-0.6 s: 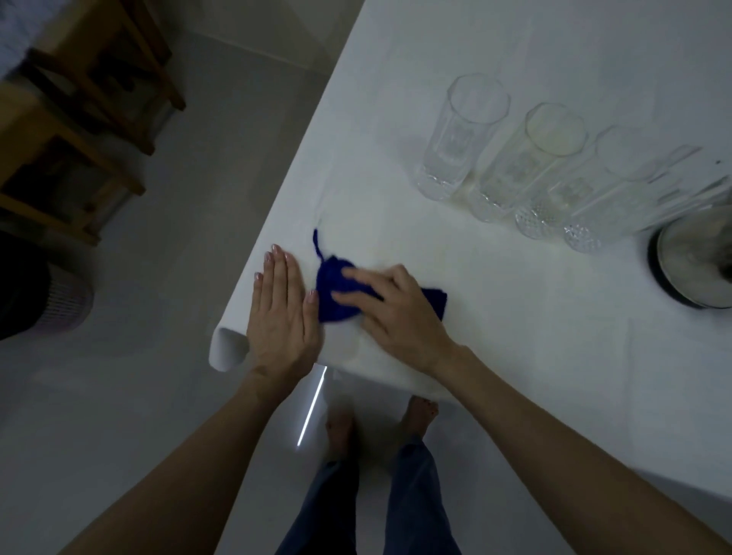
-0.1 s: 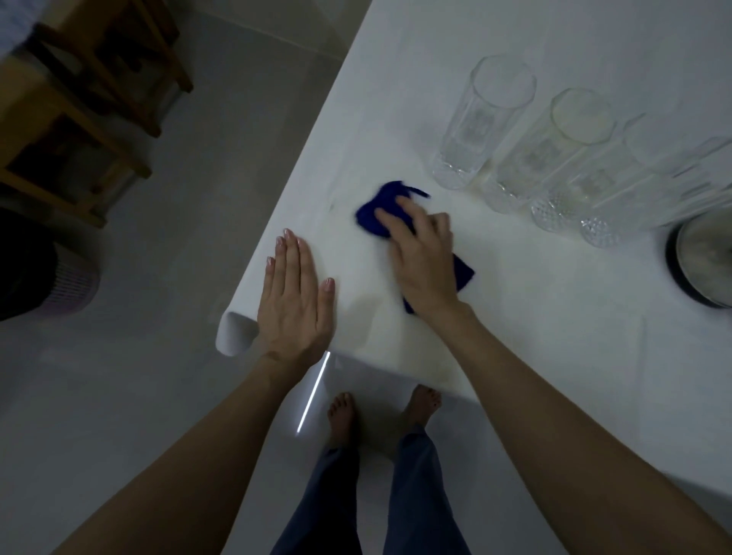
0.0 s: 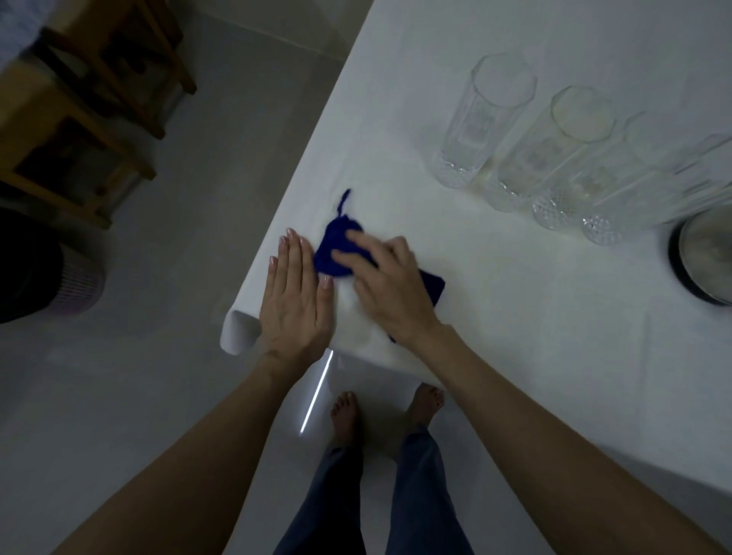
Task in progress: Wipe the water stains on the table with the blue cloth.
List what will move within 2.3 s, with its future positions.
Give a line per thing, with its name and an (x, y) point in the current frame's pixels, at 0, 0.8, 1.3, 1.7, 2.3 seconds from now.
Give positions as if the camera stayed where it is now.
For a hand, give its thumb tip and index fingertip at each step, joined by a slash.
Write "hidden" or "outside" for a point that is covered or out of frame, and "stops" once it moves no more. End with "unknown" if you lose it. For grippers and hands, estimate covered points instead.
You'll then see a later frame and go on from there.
blue cloth: (368, 266) (417, 365) (401, 331) (517, 376) (688, 365)
left hand: (322, 276)/(298, 241) (321, 278)/(297, 239) (322, 279)/(298, 241) (350, 282)/(323, 247) (689, 354)/(689, 307)
right hand: (363, 268)/(348, 248) (416, 371)/(392, 359) (396, 337)/(379, 318) (529, 376)/(510, 345) (708, 368)/(712, 345)

